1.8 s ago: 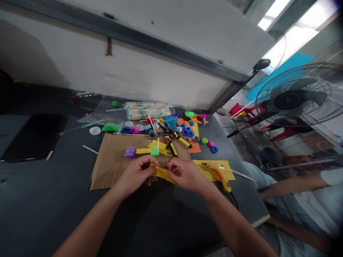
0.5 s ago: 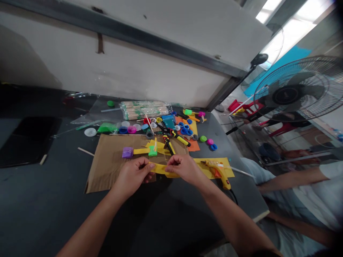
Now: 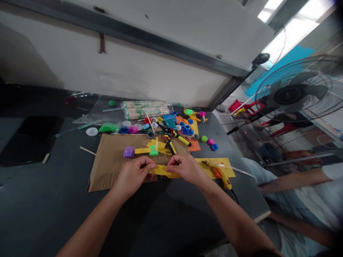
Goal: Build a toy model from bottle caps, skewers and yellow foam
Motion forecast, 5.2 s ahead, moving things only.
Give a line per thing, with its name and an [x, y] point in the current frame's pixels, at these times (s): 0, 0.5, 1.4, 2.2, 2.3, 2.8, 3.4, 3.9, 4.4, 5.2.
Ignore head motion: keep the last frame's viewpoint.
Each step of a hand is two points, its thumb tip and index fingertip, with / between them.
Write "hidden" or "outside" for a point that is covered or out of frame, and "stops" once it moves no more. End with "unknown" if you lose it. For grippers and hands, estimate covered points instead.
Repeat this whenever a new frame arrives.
large yellow foam strip: [163, 171] [172, 178] [164, 170] [165, 173] [163, 165] [142, 160] [145, 166] [150, 169] [164, 191] [149, 164]
black and yellow snips: [172, 136] [172, 136] [172, 136] [172, 136] [172, 136] [171, 138] [192, 142] [193, 189] [185, 170] [188, 192]
left hand: [157, 164]/[155, 169] [159, 167]/[160, 172] [156, 162]/[151, 167] [155, 158]/[151, 164] [161, 161]/[159, 160] [139, 151]/[139, 154] [140, 151]/[143, 154] [145, 159]/[146, 165] [169, 180]/[164, 185] [149, 160]/[148, 164]
right hand: [166, 169]/[168, 170] [160, 170]/[163, 173] [170, 165]/[170, 169] [169, 167]/[168, 171] [167, 164]/[166, 168] [170, 148]/[178, 131] [201, 156]/[188, 146] [190, 215]/[182, 186] [169, 184]/[174, 168] [180, 208]/[177, 194]

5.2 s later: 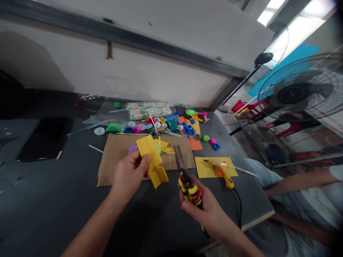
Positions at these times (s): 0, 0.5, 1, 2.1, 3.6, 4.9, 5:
large yellow foam strip: [152, 161] [145, 153] [146, 155] [148, 158] [148, 167] [146, 170] [146, 170]
black and yellow snips: [189, 186] [169, 187] [164, 188] [161, 185] [159, 187] [161, 182] [161, 182]
left hand: [152, 156]/[151, 160] [142, 150]/[143, 154] [142, 150]/[142, 153] [145, 152]/[144, 158] [147, 153]/[146, 161] [146, 155]/[148, 159] [147, 156]/[148, 162]
right hand: [181, 202]/[179, 189] [171, 204]/[167, 194] [166, 204]/[162, 191] [159, 197]/[157, 191] [154, 198]/[152, 189] [158, 196]/[155, 188] [157, 195]/[154, 188]

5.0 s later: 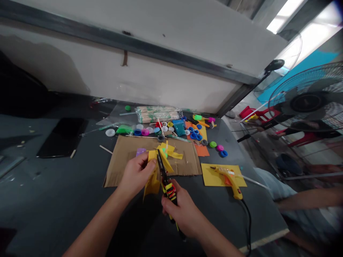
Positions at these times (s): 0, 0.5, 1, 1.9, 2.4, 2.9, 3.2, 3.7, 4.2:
large yellow foam strip: [153, 173] [153, 174] [124, 163] [129, 140] stops
black and yellow snips: [168, 187] [168, 186] [196, 161] [191, 146] [191, 146] [191, 146] hidden hidden hidden
small yellow foam strip: hidden hidden [160, 163] [158, 162] [168, 167] [174, 155] [165, 141] [162, 148] [163, 148]
left hand: [156, 160]/[156, 165] [157, 160]/[157, 164] [130, 143]/[127, 143] unknown
right hand: [164, 200]/[161, 193] [164, 197]/[163, 191] [191, 167]/[193, 157] [160, 170]/[164, 167] [166, 173]/[172, 175] [180, 149]/[182, 151] [170, 137]/[175, 139] [168, 144]/[170, 147] [169, 144]/[171, 147]

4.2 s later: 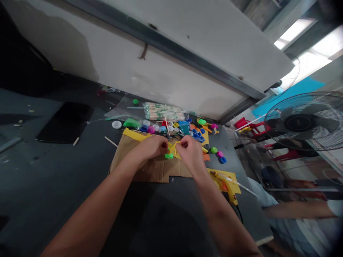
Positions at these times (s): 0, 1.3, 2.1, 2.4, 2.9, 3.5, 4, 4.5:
black and yellow snips: hidden hidden [211, 154] [197, 170] [195, 169] [198, 154] [193, 150] [201, 152]
small yellow foam strip: [172, 147] [184, 137] [183, 133] [187, 136] [188, 142] [188, 140] [189, 142] [198, 139]
left hand: [167, 151]/[166, 151] [180, 139]/[175, 144] [178, 135]/[175, 140] [183, 137]/[179, 143] [186, 142]/[182, 147] [187, 140]/[184, 144] [189, 143]/[185, 135] [179, 130]/[174, 137]
right hand: [178, 144]/[181, 147] [191, 139]/[191, 142] [205, 165]/[202, 151] [196, 184]/[194, 177] [193, 183]/[192, 178] [195, 164]/[196, 157] [191, 145]/[194, 139] [206, 140]/[204, 143]

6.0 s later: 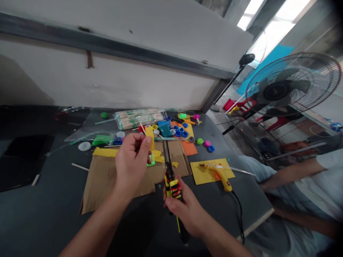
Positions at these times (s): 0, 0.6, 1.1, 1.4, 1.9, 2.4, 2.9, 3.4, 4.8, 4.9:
black and yellow snips: [173, 186] [163, 186] [163, 186] [163, 186] [164, 185] [164, 185] [164, 184] [165, 184] [177, 147] [174, 146]
left hand: [150, 138]/[147, 142] [150, 142]/[147, 142] [150, 142]/[147, 143] [150, 141]/[147, 143] [150, 141]/[148, 142] [151, 141]/[151, 150] [151, 142]/[151, 149] [153, 142]/[152, 150] [152, 140]/[151, 146] [154, 141]/[150, 148]
right hand: [167, 200]/[166, 193] [155, 202]/[151, 190] [156, 200]/[151, 191] [156, 200]/[151, 191] [157, 200]/[152, 190] [158, 198]/[155, 193] [158, 198]/[154, 193] [158, 198]/[155, 194] [174, 154]/[181, 149] [170, 154]/[179, 146]

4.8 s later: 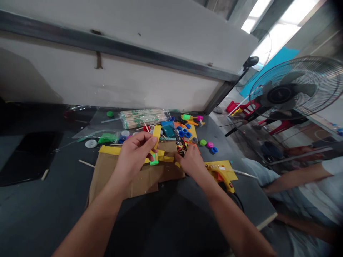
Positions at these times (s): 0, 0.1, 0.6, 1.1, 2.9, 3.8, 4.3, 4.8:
black and yellow snips: [181, 147] [177, 146] [174, 153] stops
small yellow foam strip: [156, 134] [159, 137] [162, 140] [157, 143] [154, 150] [153, 151] [156, 150] [156, 150]
yellow toy model with green and purple caps: [152, 159] [152, 159] [152, 159] [152, 159] [152, 163] [153, 164] [154, 166] [154, 166]
left hand: [158, 138]/[156, 145] [160, 140]/[156, 146] [162, 143]/[155, 150] [155, 144]/[149, 151] [145, 168]/[156, 156] [153, 164]/[158, 157] stops
right hand: [178, 154]/[184, 149] [174, 153]/[182, 146] [164, 149]/[164, 147] [175, 136]/[174, 134] [161, 158]/[159, 149] [159, 158]/[154, 152] [160, 156]/[157, 156] [159, 154]/[157, 154]

